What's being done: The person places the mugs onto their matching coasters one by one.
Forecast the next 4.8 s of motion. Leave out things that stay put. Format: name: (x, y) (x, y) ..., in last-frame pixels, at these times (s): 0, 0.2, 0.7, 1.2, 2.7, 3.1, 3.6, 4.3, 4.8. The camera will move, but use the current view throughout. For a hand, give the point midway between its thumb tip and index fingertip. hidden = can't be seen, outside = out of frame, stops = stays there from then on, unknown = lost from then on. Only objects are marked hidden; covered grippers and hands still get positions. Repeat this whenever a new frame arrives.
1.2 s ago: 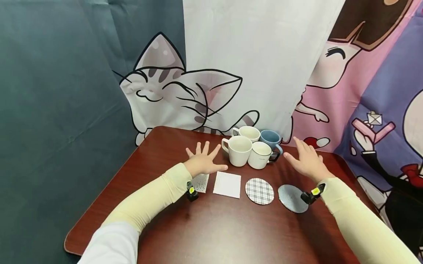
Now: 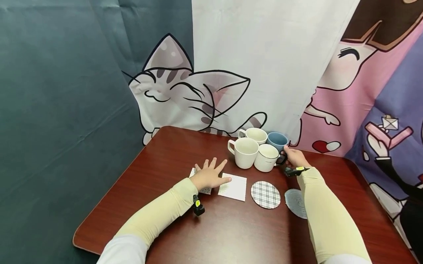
blue mug: (277, 142) (276, 142) (278, 142) (293, 142) (315, 167) (313, 184) (308, 190) stops
left hand: (228, 169) (227, 169) (236, 171) (268, 187) (288, 211) unknown
right hand: (285, 151) (285, 151) (287, 150) (302, 148) (331, 177) (329, 195) (324, 202) (316, 181) (314, 183)

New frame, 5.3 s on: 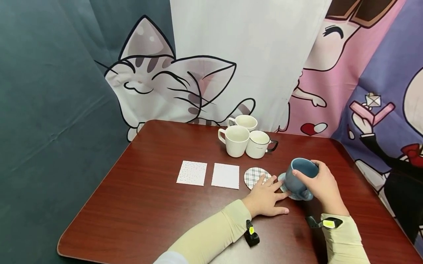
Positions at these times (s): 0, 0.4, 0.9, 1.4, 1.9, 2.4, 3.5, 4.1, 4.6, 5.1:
right hand: (306, 166) (306, 167) (306, 168) (306, 168) (306, 168) (301, 152) (265, 133) (258, 140) stops

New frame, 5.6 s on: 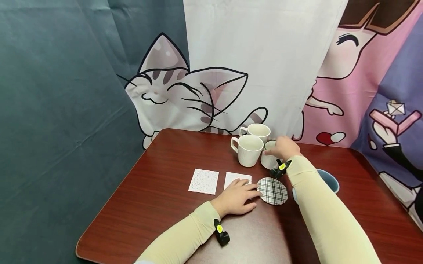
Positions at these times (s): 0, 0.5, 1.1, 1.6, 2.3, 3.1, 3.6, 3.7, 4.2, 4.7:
white mug with black rim and handle: (270, 155) (271, 155) (273, 156) (274, 155) (274, 155) (280, 156) (280, 164) (279, 167) (281, 178) (280, 182)
right hand: (270, 151) (273, 148) (282, 155) (274, 164) (270, 162) (273, 164) (274, 177) (274, 181) (276, 196) (275, 199)

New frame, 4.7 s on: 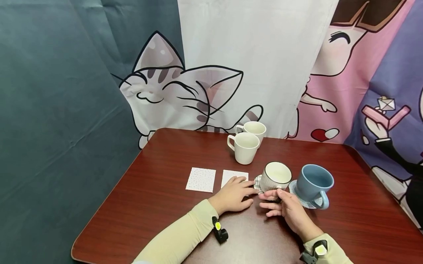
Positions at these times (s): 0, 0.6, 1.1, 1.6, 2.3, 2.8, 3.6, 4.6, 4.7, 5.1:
right hand: (271, 194) (268, 192) (268, 192) (276, 189) (319, 174) (318, 178) stops

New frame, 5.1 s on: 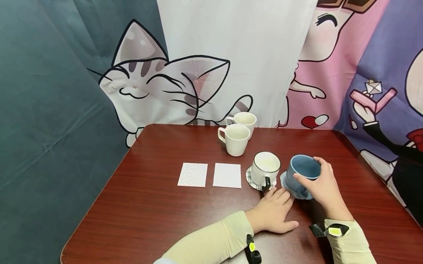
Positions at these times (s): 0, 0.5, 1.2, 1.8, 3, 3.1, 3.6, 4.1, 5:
left hand: (296, 213) (296, 212) (273, 223) (238, 205) (224, 133) (225, 134) (232, 135) stops
right hand: (307, 166) (308, 166) (316, 157) (269, 160) (228, 193) stops

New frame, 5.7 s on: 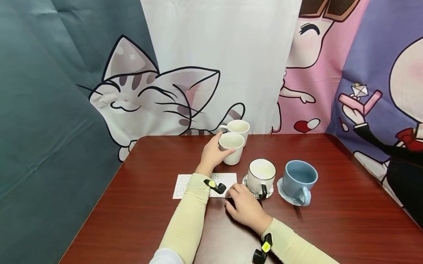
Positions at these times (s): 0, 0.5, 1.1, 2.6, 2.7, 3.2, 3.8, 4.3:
left hand: (228, 140) (229, 141) (228, 142) (229, 140) (229, 140) (228, 139) (225, 139) (222, 155)

